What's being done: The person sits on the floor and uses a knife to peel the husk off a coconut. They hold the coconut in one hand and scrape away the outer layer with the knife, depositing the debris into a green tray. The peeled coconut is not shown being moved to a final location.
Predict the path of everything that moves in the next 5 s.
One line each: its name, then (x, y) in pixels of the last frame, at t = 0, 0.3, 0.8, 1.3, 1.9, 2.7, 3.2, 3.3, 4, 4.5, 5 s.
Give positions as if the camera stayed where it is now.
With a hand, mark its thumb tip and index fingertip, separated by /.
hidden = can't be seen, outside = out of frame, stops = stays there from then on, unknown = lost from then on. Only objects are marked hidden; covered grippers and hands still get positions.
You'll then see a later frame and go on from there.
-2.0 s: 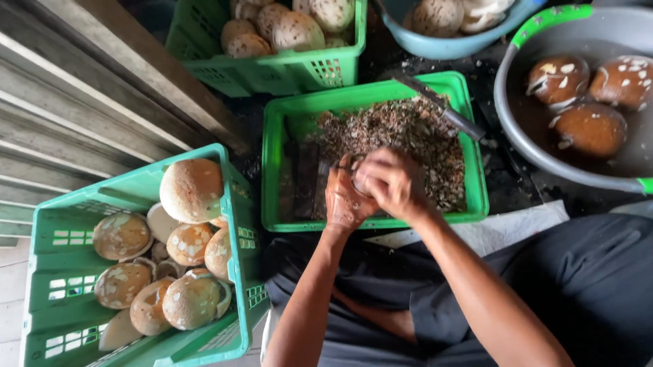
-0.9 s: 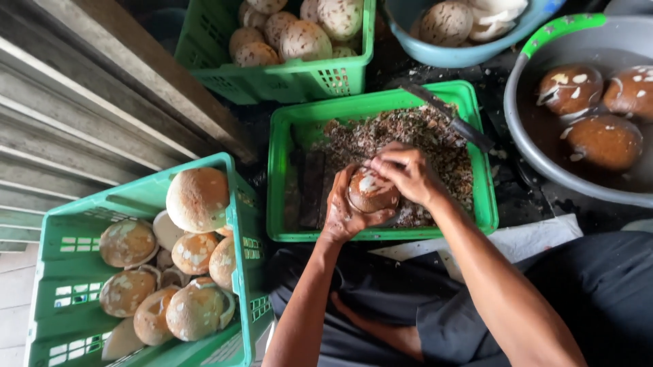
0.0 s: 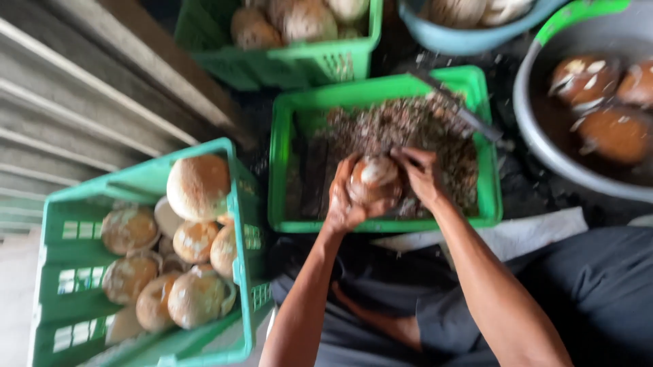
partly peeled coconut: (374, 181) (375, 178) (368, 172) (387, 173) (386, 176) (383, 176) (385, 178) (382, 177) (381, 169) (381, 179) (377, 172)
small dark peeling knife: (401, 157) (402, 148) (332, 196) (379, 154) (384, 160) (397, 152) (404, 148) (405, 148) (391, 154) (379, 159) (359, 154)
left hand: (389, 206)/(361, 154) (393, 208)/(351, 153) (406, 195)/(356, 153) (406, 198)/(364, 150) (407, 199)/(361, 156) (400, 202)/(364, 152) (406, 203)/(365, 156) (403, 201)/(362, 158) (397, 192)/(363, 153) (407, 198)/(361, 153) (394, 197)/(366, 152)
right hand: (393, 155)/(394, 155) (405, 151)/(400, 154) (348, 197)/(345, 190) (389, 161)/(385, 158) (391, 171)/(392, 170) (385, 162)/(388, 167) (403, 150)/(403, 155) (405, 151)/(401, 155) (384, 168)/(384, 169) (387, 170)/(387, 168) (376, 158)/(374, 158)

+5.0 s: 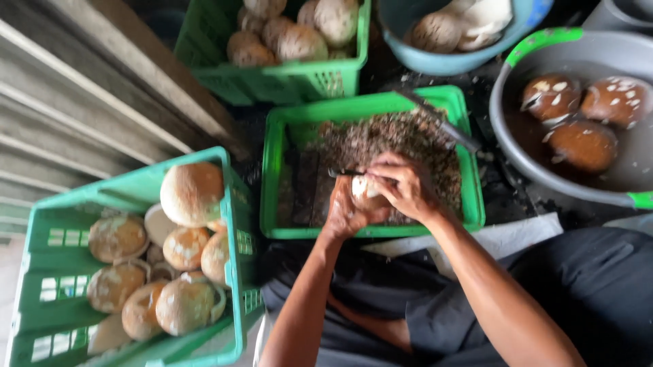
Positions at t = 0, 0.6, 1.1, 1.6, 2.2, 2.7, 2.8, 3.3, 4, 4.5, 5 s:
small dark peeling knife: (352, 173) (385, 171) (404, 170) (360, 176) (409, 177) (358, 194) (353, 192) (355, 193) (360, 169) (357, 172) (365, 188)
left hand: (386, 215)/(358, 173) (390, 230)/(362, 177) (389, 226)/(352, 165) (396, 218)/(362, 176) (397, 214)/(356, 171) (392, 213)/(359, 171) (393, 211)/(361, 171) (393, 208)/(359, 172) (396, 212)/(364, 173) stops
right hand: (368, 178)/(366, 178) (376, 175)/(377, 172) (407, 175)/(402, 178) (368, 184)/(366, 184) (406, 179)/(401, 178) (375, 198)/(372, 193) (371, 196)/(369, 192) (369, 199)/(367, 196) (376, 176)/(374, 173) (370, 183)/(369, 179) (378, 195)/(377, 189)

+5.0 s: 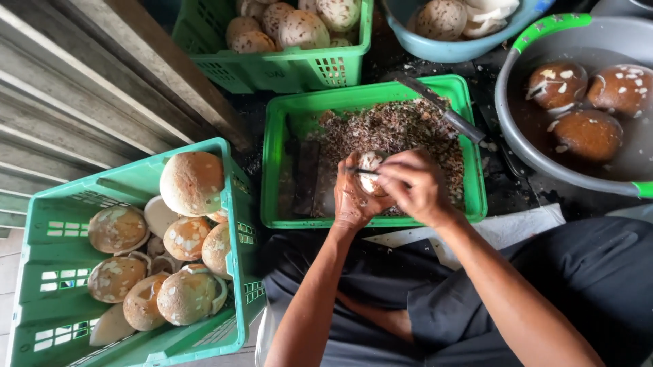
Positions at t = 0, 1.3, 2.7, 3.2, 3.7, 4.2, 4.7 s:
small dark peeling knife: (365, 171) (404, 159) (357, 177) (394, 148) (363, 154) (411, 161) (374, 141)
right hand: (379, 178)/(378, 172) (403, 165)/(400, 160) (366, 182)/(363, 177) (400, 157)/(400, 154) (376, 161)/(373, 159) (405, 157)/(400, 159) (382, 147)/(380, 145)

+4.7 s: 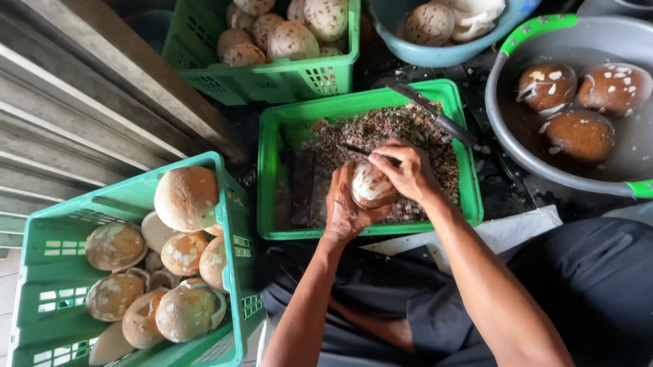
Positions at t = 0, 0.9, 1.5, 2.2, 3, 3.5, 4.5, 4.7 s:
partly peeled coconut: (374, 183) (368, 184) (369, 183) (371, 183) (368, 181) (369, 189) (361, 180) (363, 186)
small dark peeling knife: (365, 153) (397, 155) (374, 159) (386, 163) (372, 155) (386, 159) (329, 164) (380, 147)
left hand: (392, 210)/(355, 161) (382, 205)/(348, 160) (389, 205)/(352, 159) (394, 206)/(352, 163) (393, 201)/(352, 164) (385, 210)/(351, 164) (373, 204)/(358, 182) (383, 200)/(341, 170)
right hand: (373, 159)/(371, 156) (403, 165)/(401, 165) (380, 165)/(378, 162) (389, 174)/(388, 169) (380, 164)/(379, 162) (387, 160)/(386, 158) (355, 171)/(352, 170) (383, 156)/(392, 150)

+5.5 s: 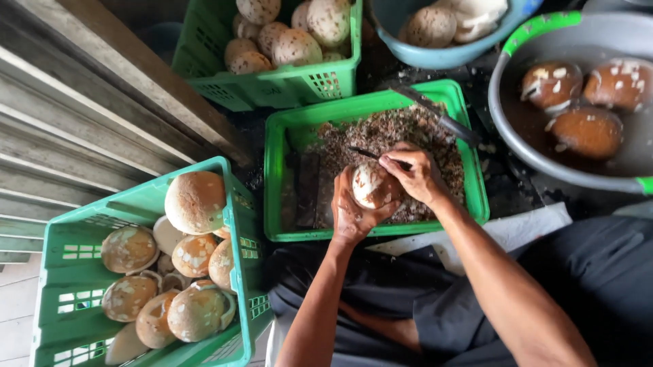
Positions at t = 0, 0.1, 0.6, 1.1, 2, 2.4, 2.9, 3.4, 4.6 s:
small dark peeling knife: (371, 155) (358, 169) (352, 175) (367, 162) (363, 157) (341, 184) (391, 158) (349, 184) (359, 172)
left hand: (394, 208)/(355, 168) (389, 201)/(354, 173) (392, 206)/(350, 155) (391, 205)/(349, 159) (398, 210)/(355, 167) (395, 202)/(352, 164) (392, 223)/(353, 158) (399, 203)/(358, 157) (394, 194)/(359, 161)
right hand: (380, 160)/(381, 160) (369, 175)/(368, 172) (366, 180)/(365, 175) (379, 173)/(376, 174) (376, 166)/(376, 167) (356, 185)/(354, 183) (400, 167)/(395, 169) (365, 188)/(361, 184) (370, 174)/(369, 179)

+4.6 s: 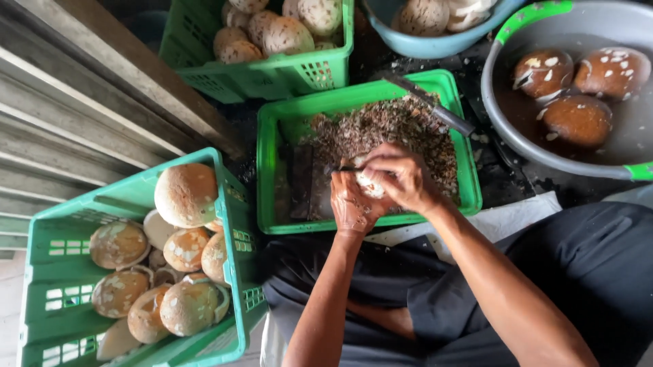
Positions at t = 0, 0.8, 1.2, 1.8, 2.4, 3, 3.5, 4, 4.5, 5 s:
small dark peeling knife: (352, 168) (343, 167) (378, 144) (349, 158) (329, 186) (398, 151) (406, 148) (401, 152) (344, 158) (349, 160)
left hand: (387, 190)/(352, 158) (389, 202)/(350, 157) (389, 203)/(347, 162) (391, 202)/(353, 162) (386, 192)/(344, 161) (389, 208)/(344, 157) (386, 201)/(349, 159) stops
right hand: (363, 170)/(362, 175) (358, 170)/(357, 172) (381, 153)/(385, 152) (365, 159)/(366, 158) (344, 183)/(344, 182) (400, 153)/(400, 154) (412, 160)/(412, 160) (406, 161)/(407, 161) (362, 161)/(361, 162) (359, 162)/(358, 167)

